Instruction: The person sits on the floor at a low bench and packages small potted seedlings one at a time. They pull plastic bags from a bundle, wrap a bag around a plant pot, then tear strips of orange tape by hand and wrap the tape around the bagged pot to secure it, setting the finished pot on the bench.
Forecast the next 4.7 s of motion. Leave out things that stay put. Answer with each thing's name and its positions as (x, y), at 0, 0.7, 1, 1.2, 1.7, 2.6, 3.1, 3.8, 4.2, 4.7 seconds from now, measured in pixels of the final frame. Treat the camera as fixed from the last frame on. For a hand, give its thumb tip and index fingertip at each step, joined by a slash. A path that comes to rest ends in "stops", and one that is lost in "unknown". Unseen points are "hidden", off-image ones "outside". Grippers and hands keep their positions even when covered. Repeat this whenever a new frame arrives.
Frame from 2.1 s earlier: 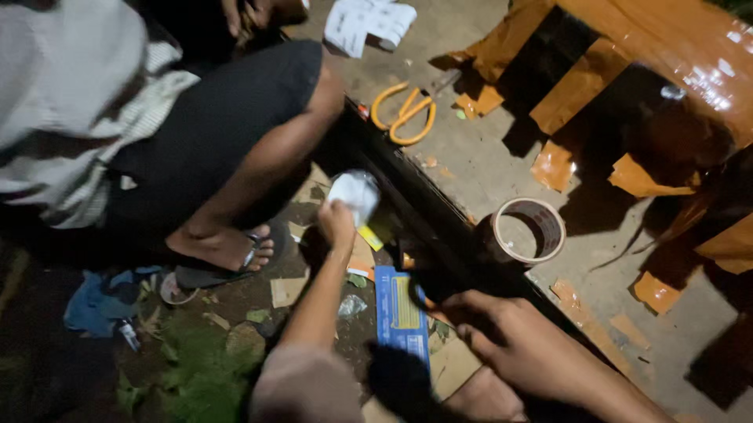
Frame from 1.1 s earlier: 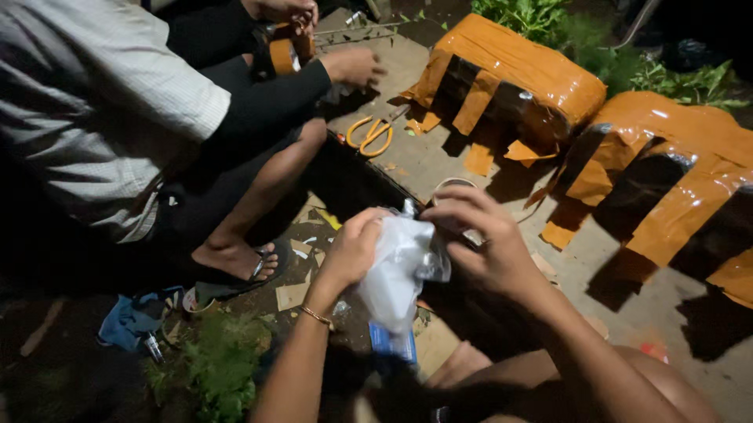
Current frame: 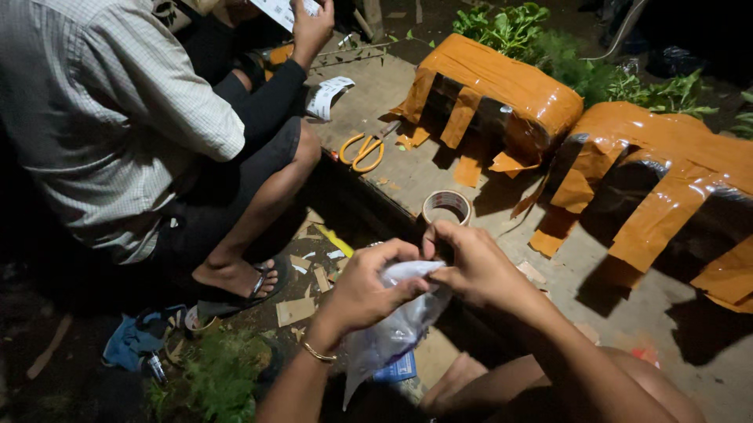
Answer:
bundle of clear plastic bags: (394, 323) (383, 315) (394, 308) (395, 314) (397, 302) (392, 315) (379, 318) (392, 303) (409, 316) (428, 299)
clear plastic bag: hidden hidden hidden hidden hidden (496, 210) (550, 168) (442, 279) (466, 270) (482, 193)
left hand: (427, 292)/(422, 261) (410, 282)/(410, 279) (419, 271)/(402, 283) (438, 271)/(427, 272) (416, 280)/(425, 258) (410, 273)/(416, 263) (388, 271)/(396, 264) (398, 248)/(412, 244) (436, 280)/(435, 261) (447, 262)/(446, 248)
right hand: (429, 272)/(434, 253) (441, 284)/(430, 265) (437, 253)/(433, 264) (445, 236)/(438, 248) (462, 231)/(445, 214) (549, 163)/(533, 161) (611, 161)/(619, 134) (449, 260)/(451, 266) (472, 229)/(464, 248) (474, 240)/(468, 221)

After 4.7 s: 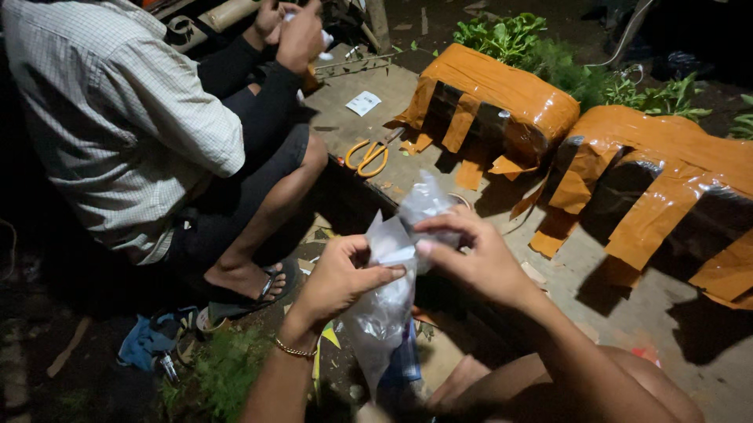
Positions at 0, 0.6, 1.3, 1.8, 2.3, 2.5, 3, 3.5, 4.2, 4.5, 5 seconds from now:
bundle of clear plastic bags: (379, 308) (377, 297) (382, 316) (369, 320) hidden hidden hidden hidden hidden hidden hidden
clear plastic bag: (426, 209) (428, 212) (488, 163) (552, 202) outside outside outside outside stops
clear plastic bag: hidden (421, 251) (464, 265) (515, 318) (455, 180) (550, 296) outside outside outside outside outside
left hand: (400, 274)/(401, 260) (383, 250)/(376, 258) (396, 306)/(382, 298) (477, 328)/(480, 283) (388, 229)/(422, 191) (467, 282)/(527, 218) outside outside outside outside outside
right hand: (426, 252)/(423, 234) (445, 224)/(445, 229) (559, 159)/(562, 164) (603, 181)/(613, 196) outside outside outside outside outside outside outside

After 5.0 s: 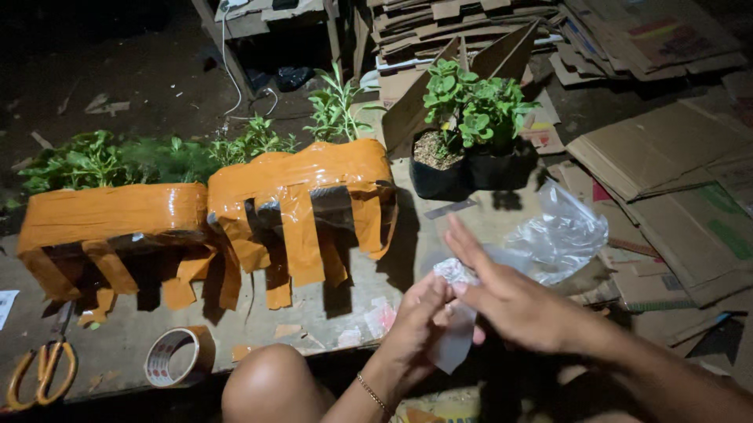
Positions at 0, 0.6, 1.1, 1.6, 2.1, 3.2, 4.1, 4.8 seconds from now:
clear plastic bag: (456, 300) (445, 283) (458, 276) (461, 314) (452, 290) (495, 345) (420, 312) (428, 336)
left hand: (440, 281)/(471, 273) (453, 293)/(446, 272) (390, 262)/(395, 264) (464, 279)/(461, 279) (413, 306)/(383, 261) (437, 331)/(441, 320) (398, 301)/(386, 284) (386, 307)/(376, 293)
right hand: (463, 289)/(459, 217) (468, 283)/(471, 284) (524, 281)/(528, 277) (476, 319)/(475, 267) (518, 272)/(515, 265) (538, 331)/(527, 279) (446, 327)/(436, 307) (440, 146)/(467, 145)

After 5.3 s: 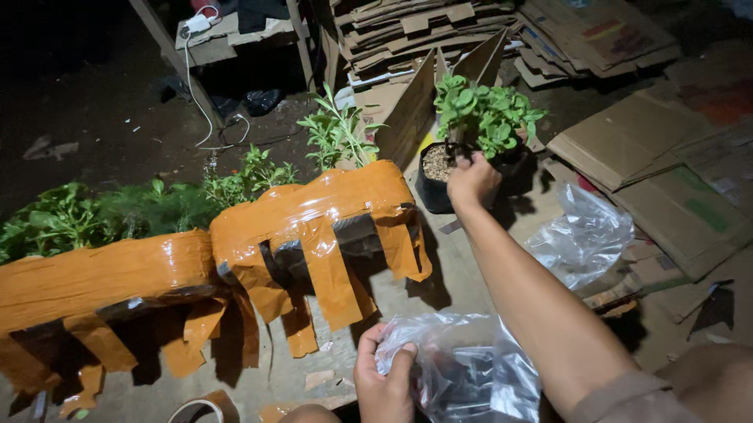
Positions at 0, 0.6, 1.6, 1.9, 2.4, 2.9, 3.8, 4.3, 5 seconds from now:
clear plastic bag: (465, 364) (468, 373) (469, 376) (477, 372) (476, 373) (479, 374) (493, 378) (490, 381) (494, 386)
round-leaved seedling in black pot: (445, 155) (445, 155) (443, 159) (445, 157) (448, 178) (445, 172) (450, 170) (450, 171) (468, 182)
left hand: (410, 346)/(396, 328) (409, 348)/(392, 329) (416, 350)/(402, 331) (421, 352)/(406, 332) (426, 350)/(411, 331) (424, 351)/(411, 331) (440, 348)/(427, 330) stops
right hand: (460, 154)/(467, 161) (569, 150)/(567, 154) (456, 197)/(463, 180) (451, 193)/(456, 189) (478, 187)/(481, 177) (461, 183)/(462, 176) (453, 197)/(471, 189) (452, 218)/(461, 208) (481, 218)/(491, 211)

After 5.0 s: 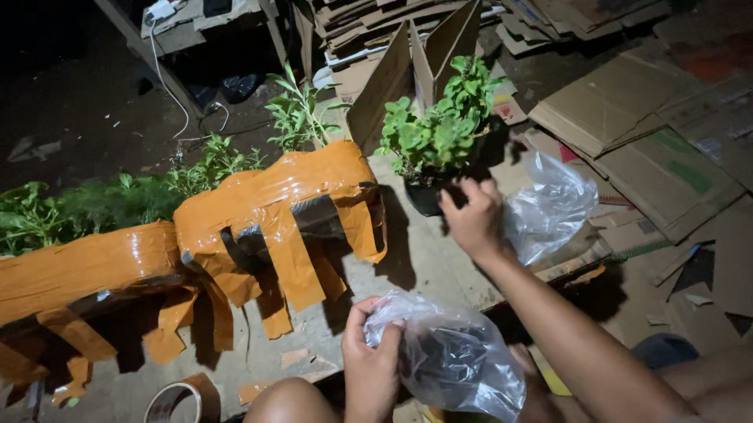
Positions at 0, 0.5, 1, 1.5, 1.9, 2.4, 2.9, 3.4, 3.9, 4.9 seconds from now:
clear plastic bag: (451, 352) (445, 354) (445, 348) (443, 340) (433, 326) (432, 335) (440, 311) (520, 255) (518, 296) (432, 277)
round-leaved seedling in black pot: (432, 159) (429, 157) (427, 160) (427, 160) (424, 161) (427, 168) (457, 178) (610, 96) (546, 192) (436, 219)
left hand: (399, 319)/(388, 303) (395, 320)/(385, 305) (396, 317)/(387, 303) (395, 310)/(384, 296) (383, 297)/(370, 285) (379, 300)/(362, 289) (377, 272)/(387, 272) (454, 215)/(455, 213) (449, 230)/(462, 229) (405, 267)/(414, 251)
right hand: (444, 193)/(453, 186) (433, 188)/(442, 186) (493, 161)/(489, 151) (471, 187)/(471, 165) (435, 208)/(435, 178) (414, 215)/(427, 171) (431, 229)/(456, 175) (660, 89)/(588, 85) (554, 227)/(519, 225) (433, 271)/(439, 237)

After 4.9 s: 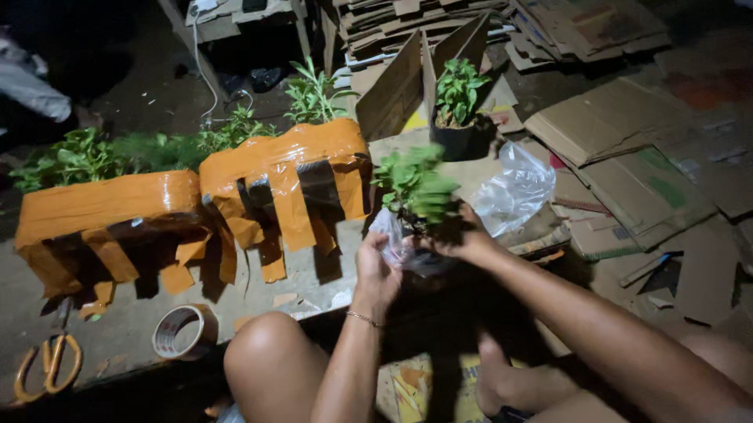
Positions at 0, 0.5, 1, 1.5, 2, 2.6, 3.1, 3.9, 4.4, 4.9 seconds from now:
clear plastic bag: (409, 249) (419, 258) (439, 235) (426, 245) (429, 253) (429, 254) (414, 261) (422, 256) (419, 256) (418, 249)
round-leaved seedling in black pot: (420, 202) (417, 217) (396, 218) (409, 206) (430, 219) (403, 223) (405, 219) (406, 218) (406, 217) (403, 210)
left hand: (385, 235)/(394, 223) (380, 234)/(383, 243) (390, 242)/(390, 234) (388, 229)/(396, 235) (388, 218)/(397, 210) (377, 226)/(388, 227) (366, 227)/(355, 212) (367, 237)/(365, 225) (396, 262)/(373, 224) (391, 251)/(379, 222)
right hand: (412, 246)/(422, 218) (466, 229)/(460, 232) (484, 193)/(480, 200) (467, 195)/(461, 214) (474, 175)/(462, 189) (467, 181)/(462, 200) (467, 215)/(471, 211) (463, 203)/(462, 197) (468, 225)/(472, 220) (460, 221)/(456, 216)

